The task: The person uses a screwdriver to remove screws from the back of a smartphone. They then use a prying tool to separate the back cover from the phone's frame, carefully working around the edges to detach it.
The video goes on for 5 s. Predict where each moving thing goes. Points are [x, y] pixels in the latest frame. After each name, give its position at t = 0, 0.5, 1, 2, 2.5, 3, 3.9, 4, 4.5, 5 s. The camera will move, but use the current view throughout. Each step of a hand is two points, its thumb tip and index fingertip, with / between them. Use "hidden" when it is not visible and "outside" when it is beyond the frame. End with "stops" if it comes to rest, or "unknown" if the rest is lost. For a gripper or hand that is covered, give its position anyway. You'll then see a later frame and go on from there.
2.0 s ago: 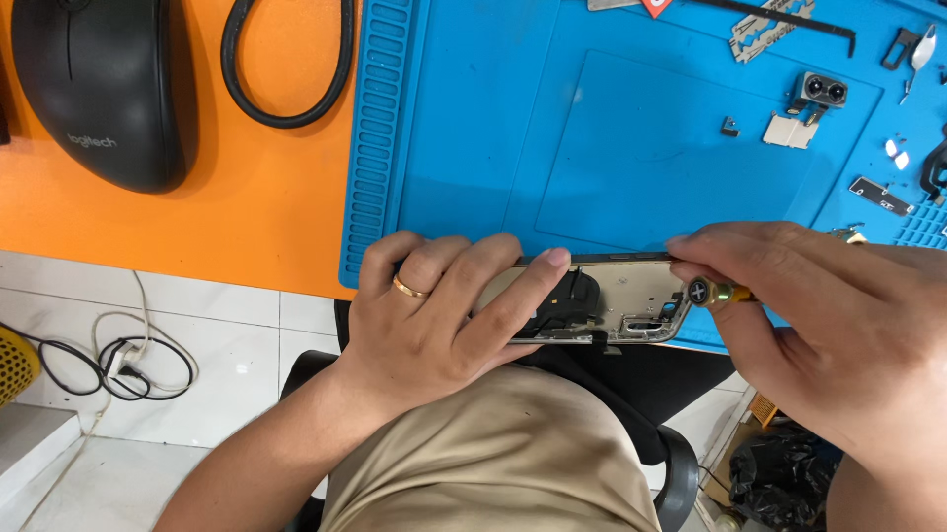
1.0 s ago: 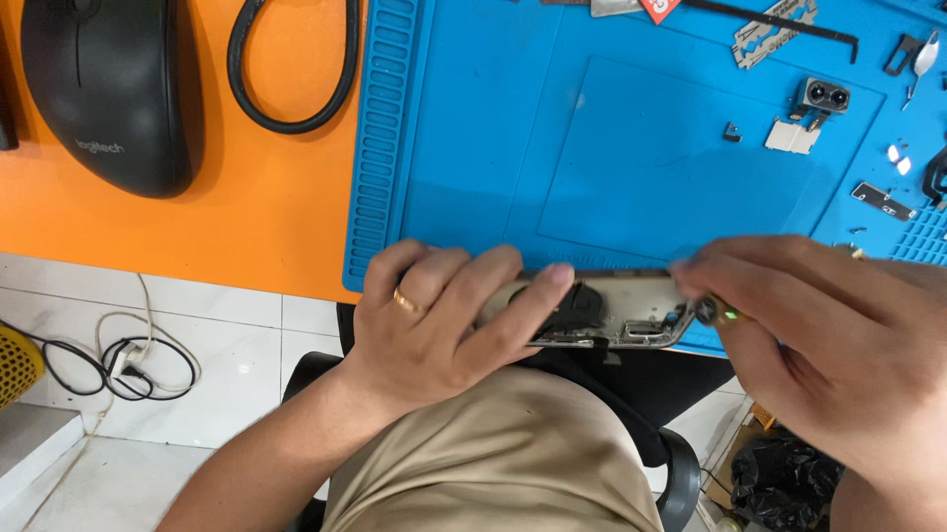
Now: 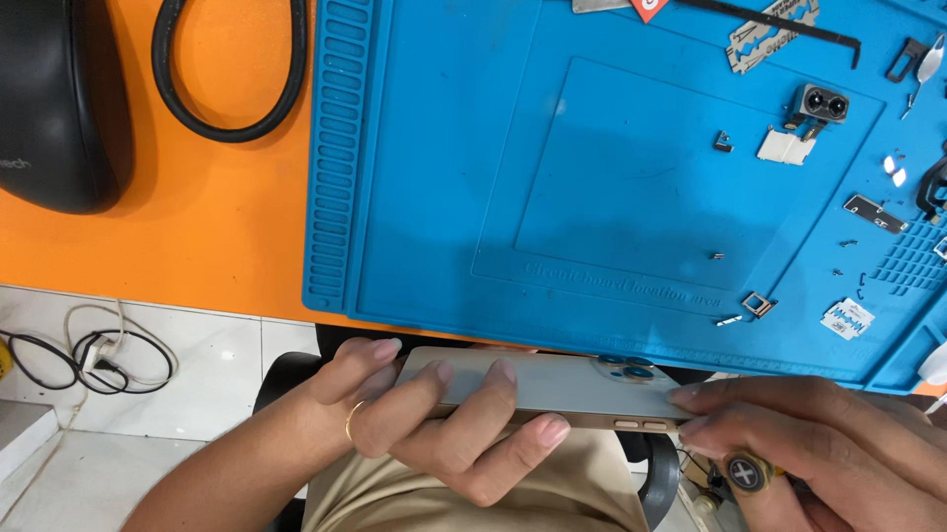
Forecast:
gold smartphone back housing: [545, 389] [568, 386] [526, 367] [533, 370] [538, 369] [537, 358] [523, 420] [524, 421] [520, 424] [508, 376]
yellow precision screwdriver: [752, 474] [762, 426] [768, 398] [691, 366] [715, 382] [734, 424] [774, 514] [766, 525] outside [781, 409]
left hand: [571, 460]/[542, 421] [548, 395]/[544, 394] [565, 450]/[492, 299] [575, 453]/[499, 300] [577, 461]/[500, 297] [534, 436]/[523, 310] [560, 435]/[521, 400] [561, 437]/[519, 402] [562, 438]/[516, 396] [541, 464]/[473, 315]
right hand: [730, 463]/[690, 422] [803, 502]/[778, 441] [800, 453]/[785, 427] [685, 400]/[711, 366] [692, 395]/[717, 317] unknown

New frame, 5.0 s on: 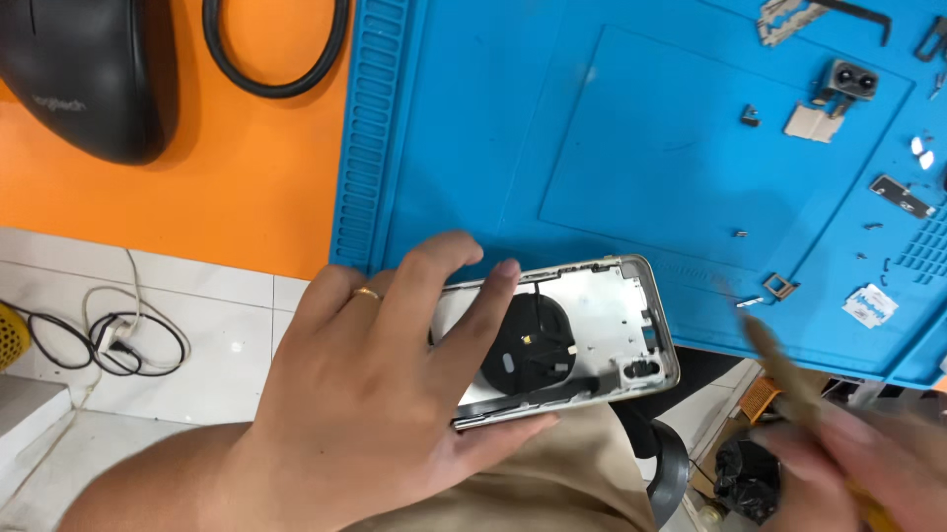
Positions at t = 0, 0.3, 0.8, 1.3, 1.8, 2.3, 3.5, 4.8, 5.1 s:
gold smartphone back housing: [536, 344] [551, 344] [547, 346] [549, 346] [544, 345] [547, 342] [582, 526] [554, 520] [553, 516]
yellow precision screwdriver: [802, 402] [695, 372] [686, 360] [653, 348] [700, 365] [719, 368] outside outside outside
left hand: [566, 431]/[503, 283] [583, 440]/[507, 278] [586, 436]/[510, 280] [582, 432]/[508, 278] [581, 440]/[509, 278] [577, 432]/[509, 277] outside/[590, 500] outside/[573, 511] outside/[584, 524]
right hand: [804, 430]/[804, 451] [681, 403]/[713, 380] [681, 390]/[701, 374] [658, 405]/[668, 341] [704, 396]/[759, 313] [744, 419]/[768, 345] [680, 513]/[673, 500] [653, 508]/[650, 500] [660, 515]/[661, 512]

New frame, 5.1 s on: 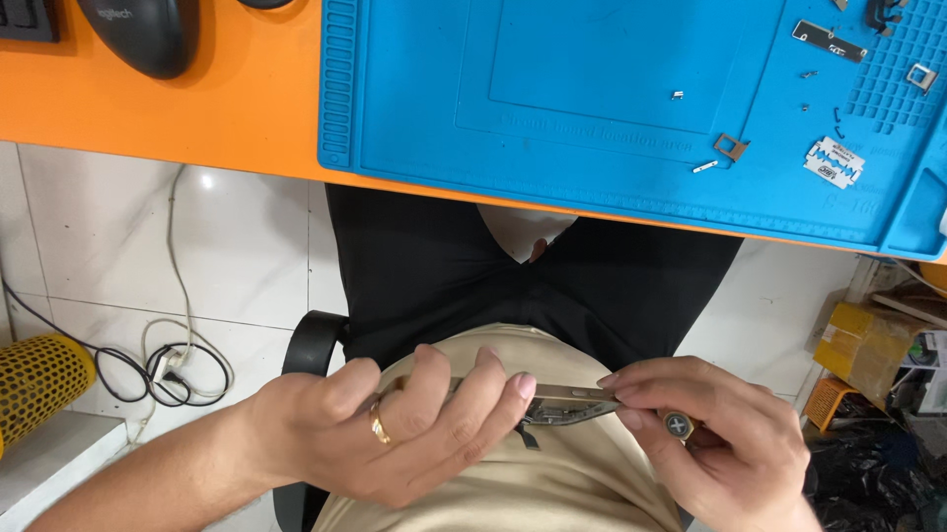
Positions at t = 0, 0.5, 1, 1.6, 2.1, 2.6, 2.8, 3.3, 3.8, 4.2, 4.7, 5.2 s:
gold smartphone back housing: [506, 399] [505, 402] [501, 403] [498, 414] [504, 418] [508, 404] [503, 385] [501, 380] [500, 382] [498, 386] [498, 384] [579, 405]
yellow precision screwdriver: [682, 426] [680, 423] [671, 424] [642, 423] [632, 433] [645, 415] [657, 424] [663, 432] [653, 436] [648, 444] [649, 435] [716, 391]
left hand: [500, 426]/[521, 382] [513, 435]/[537, 390] [515, 434]/[533, 395] [503, 451]/[530, 406] [492, 453]/[534, 410] [507, 440]/[529, 390] [499, 416]/[523, 367] [496, 400]/[524, 360] [498, 411]/[522, 366] [498, 409]/[526, 371] [497, 405]/[523, 366] [581, 472]/[599, 366]
right hand: [623, 409]/[624, 407] [628, 401]/[623, 409] [639, 412]/[621, 414] [603, 434]/[592, 430] [605, 444]/[592, 439] [607, 425]/[596, 413] [612, 394]/[608, 387] [638, 388]/[621, 392] [622, 394]/[622, 381] [662, 391]/[618, 392] [675, 387]/[622, 389] [677, 382]/[664, 365]

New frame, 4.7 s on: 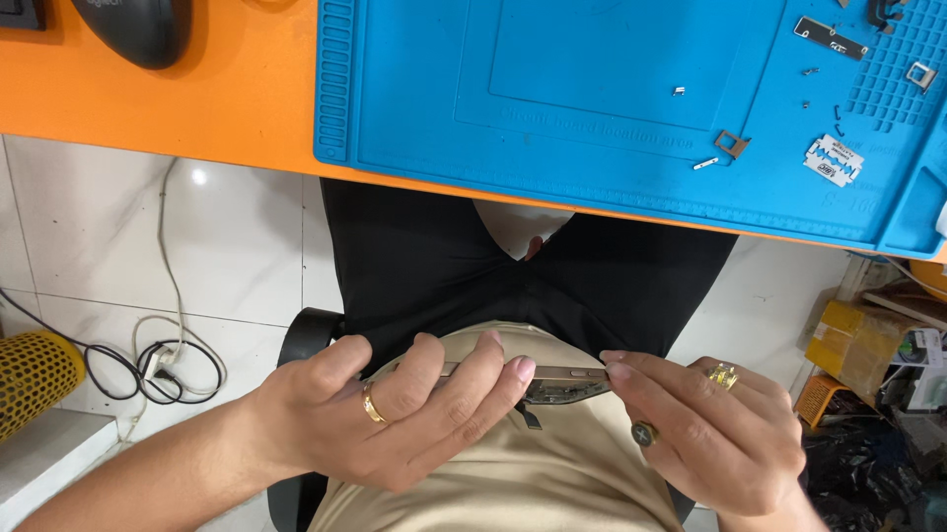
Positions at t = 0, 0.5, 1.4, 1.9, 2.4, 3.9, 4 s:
gold smartphone back housing: [496, 381] [576, 403] [557, 392] [557, 394] [558, 399] [559, 388] [564, 388]
yellow precision screwdriver: [645, 433] [713, 389] [663, 326] [662, 329] [664, 335] [675, 324] [681, 328]
left hand: [495, 403]/[521, 364] [578, 470]/[596, 364] [564, 328]/[620, 410] [566, 327]/[620, 411] [565, 341]/[585, 408] [561, 358]/[571, 338] [563, 360]/[576, 337]
right hand: [671, 385]/[619, 387] [674, 380]/[661, 363] [611, 323]/[598, 322] [610, 325]/[597, 321] [612, 334]/[597, 330] [623, 323]/[613, 318] [628, 324]/[616, 318]

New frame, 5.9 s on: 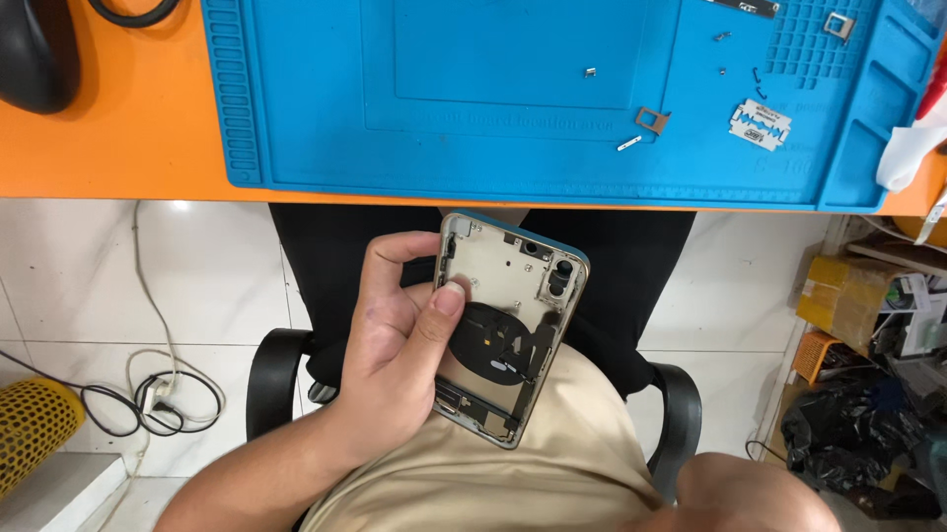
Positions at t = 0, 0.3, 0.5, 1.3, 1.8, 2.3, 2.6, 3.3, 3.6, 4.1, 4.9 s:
gold smartphone back housing: [500, 331] [501, 336] [504, 348] [542, 369] [540, 371] [535, 367] [536, 364] [526, 409] [529, 410] [529, 411] [519, 412]
yellow precision screwdriver: hidden hidden [766, 499] [653, 370] [625, 351] [663, 364] [666, 365] [700, 348] [657, 368] [660, 374] [651, 362]
left hand: [453, 298]/[445, 262] [448, 302]/[437, 263] [451, 313]/[442, 271] [494, 342]/[497, 295] [494, 346]/[500, 298] [492, 347]/[493, 300] [497, 350]/[491, 295] [518, 395]/[528, 351] [520, 397]/[529, 362] [519, 393]/[527, 366] [518, 394]/[531, 355]

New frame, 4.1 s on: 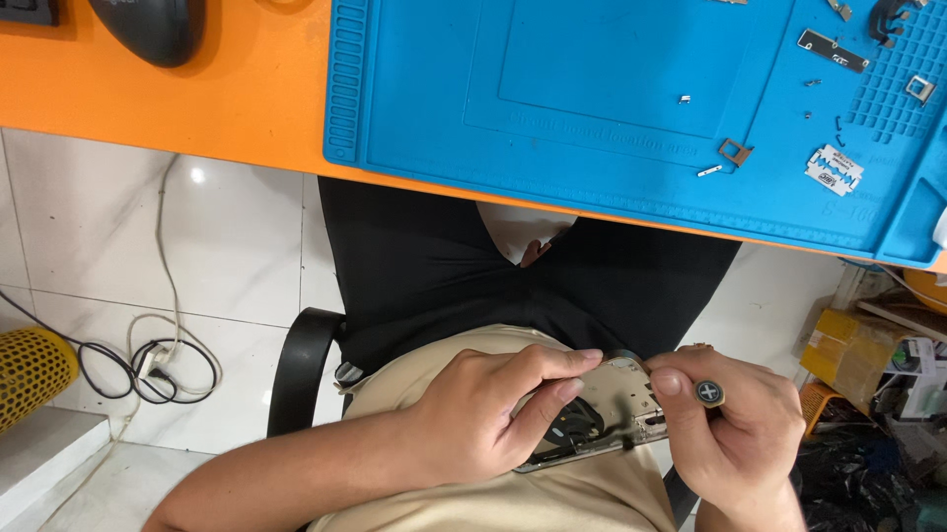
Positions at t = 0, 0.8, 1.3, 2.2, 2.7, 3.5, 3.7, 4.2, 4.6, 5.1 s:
gold smartphone back housing: [577, 414] [567, 413] [560, 413] [555, 417] [561, 411] [562, 420] [565, 447] [586, 427] [513, 399] [501, 405]
yellow precision screwdriver: [710, 395] [699, 382] [690, 383] [688, 389] [694, 380] [698, 404] [728, 461] [760, 453] [641, 458] [587, 457]
left hand: [572, 395]/[584, 369] [577, 394]/[593, 359] [574, 374]/[592, 355] [573, 369]/[587, 365] [578, 377]/[586, 359] [578, 398]/[581, 385] [589, 421]/[608, 415] [559, 495]/[628, 377] [497, 447]/[498, 406] [473, 432]/[465, 419]
right hand: [667, 372]/[653, 380] [661, 363]/[647, 376] [653, 367]/[640, 379] [648, 372]/[638, 382] [654, 363]/[645, 374] [655, 380]/[645, 385] [674, 435]/[655, 407] [714, 431]/[696, 395] [596, 422]/[591, 420] [578, 444]/[570, 423]

